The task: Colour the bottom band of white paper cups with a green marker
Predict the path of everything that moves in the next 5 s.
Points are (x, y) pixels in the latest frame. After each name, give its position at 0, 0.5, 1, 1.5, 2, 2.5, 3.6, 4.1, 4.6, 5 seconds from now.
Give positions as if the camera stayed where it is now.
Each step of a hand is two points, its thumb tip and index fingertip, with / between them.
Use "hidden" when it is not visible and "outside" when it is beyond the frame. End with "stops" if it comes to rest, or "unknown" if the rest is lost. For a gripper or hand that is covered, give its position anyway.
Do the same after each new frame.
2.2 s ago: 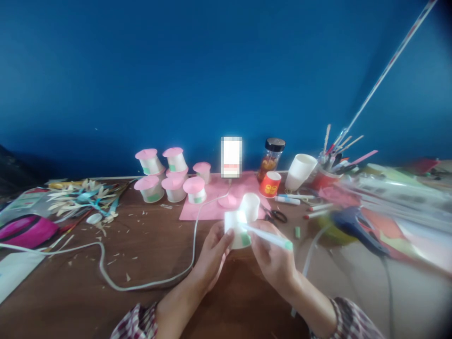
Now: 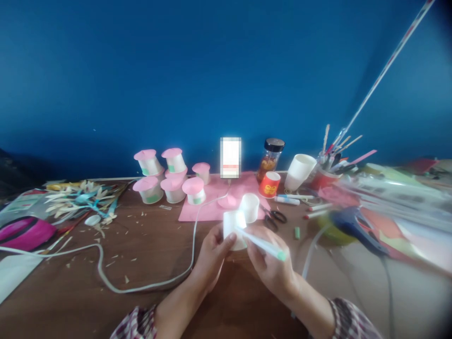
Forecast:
green marker with white barrel: (263, 244) (263, 241) (267, 238) stops
right hand: (251, 239)/(241, 235) (251, 237)/(242, 233) (253, 234)/(246, 230) (255, 234)/(249, 230) (255, 233)/(248, 230) (255, 232)/(250, 228) (253, 234)/(247, 233) (256, 232)/(251, 228) (254, 233)/(248, 231) (253, 235)/(246, 233)

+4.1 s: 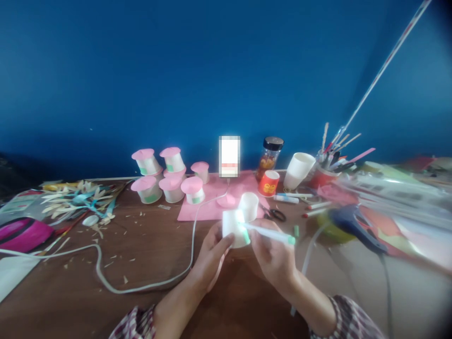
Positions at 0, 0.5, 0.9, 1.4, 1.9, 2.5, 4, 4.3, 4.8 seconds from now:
white paper cup with green patch: (236, 228) (235, 228) (234, 228) (235, 227) (236, 228) (234, 227) (223, 222) (218, 218) (212, 216)
green marker with white barrel: (270, 234) (267, 235) (267, 235) (266, 236) (265, 237) (264, 238) (274, 222) (270, 228) (269, 227)
left hand: (234, 232)/(233, 222) (235, 232)/(233, 221) (235, 231)/(232, 221) (237, 233)/(234, 221) (237, 233)/(234, 221) (235, 232)/(233, 221) (211, 221)/(220, 220) (209, 218)/(219, 215) (203, 214)/(217, 211)
right hand: (256, 231)/(250, 227) (253, 232)/(247, 230) (252, 234)/(246, 232) (252, 233)/(245, 229) (251, 234)/(245, 230) (251, 236)/(244, 233) (264, 221)/(259, 221) (257, 228)/(252, 219) (258, 228)/(253, 221)

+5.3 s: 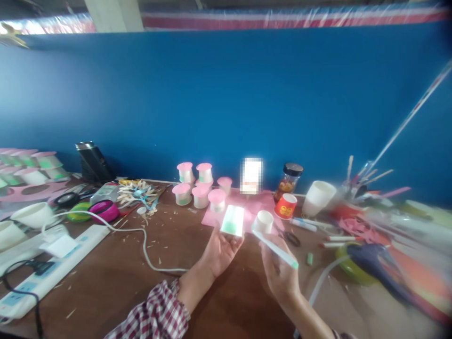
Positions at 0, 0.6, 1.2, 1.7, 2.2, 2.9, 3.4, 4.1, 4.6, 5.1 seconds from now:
white paper cup with green patch: (233, 220) (240, 226) (252, 228) (247, 233) (243, 239) stops
green marker with white barrel: (275, 248) (266, 262) (273, 265) (267, 273) (258, 283) (283, 267) (269, 272) stops
left hand: (222, 219)/(233, 221) (230, 224)/(245, 228) (234, 233)/(245, 243) (248, 245)/(249, 257) (247, 248)/(244, 256) (247, 242)/(247, 248) (245, 247)/(242, 252) stops
right hand: (264, 245)/(261, 239) (258, 251)/(255, 244) (262, 249)/(262, 246) (260, 260)/(255, 255) (260, 272)/(248, 265) (267, 258)/(263, 255) (258, 266)/(253, 265) (257, 264)/(252, 263) stops

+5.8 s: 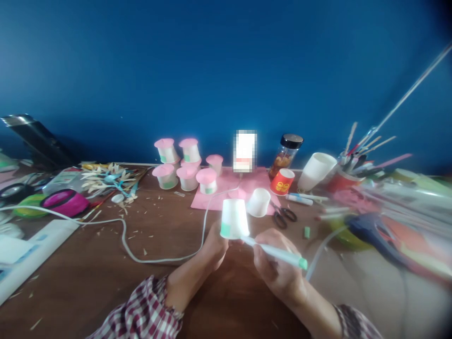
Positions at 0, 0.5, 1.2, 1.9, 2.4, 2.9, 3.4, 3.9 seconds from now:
green marker with white barrel: (274, 251) (275, 250) (280, 245) (289, 237) (284, 243) (281, 237) (279, 237) (277, 237)
left hand: (241, 229)/(236, 235) (243, 227)/(238, 234) (246, 229)/(243, 231) (245, 226)/(242, 227) (242, 225)/(239, 226) (244, 225)/(240, 229) (245, 224)/(242, 227) (245, 224)/(242, 226)
right hand: (258, 244)/(255, 248) (260, 242)/(256, 247) (263, 239)/(260, 243) (273, 235)/(271, 235) (269, 237)/(266, 234) (266, 235)/(265, 235) (265, 235)/(263, 235) (264, 235)/(261, 237)

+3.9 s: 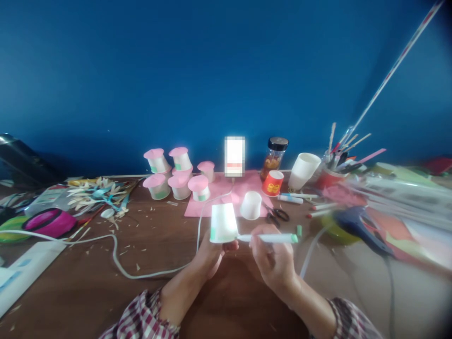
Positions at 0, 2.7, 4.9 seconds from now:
white paper cup with green patch: (224, 222) (252, 179) (252, 179)
green marker with white barrel: (268, 238) (309, 217) hidden
left hand: (237, 228)/(235, 230) (241, 168)/(241, 165) (246, 260)/(258, 255)
right hand: (256, 238)/(253, 240) (300, 213)/(286, 208) unknown

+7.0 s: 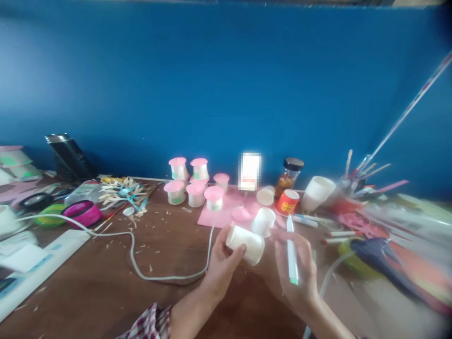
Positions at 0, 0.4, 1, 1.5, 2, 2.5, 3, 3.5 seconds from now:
green marker with white barrel: (292, 250) (298, 266) (289, 262) (283, 263) stops
left hand: (245, 242)/(233, 225) (239, 236)/(241, 229) (232, 229)/(243, 229) (234, 231)/(246, 231) stops
right hand: (278, 243)/(280, 234) (280, 256)/(274, 250) (273, 259)/(270, 252) (268, 260)/(265, 256) (266, 259)/(262, 256) (266, 259)/(262, 255) (265, 258)/(261, 256) (265, 260)/(262, 261)

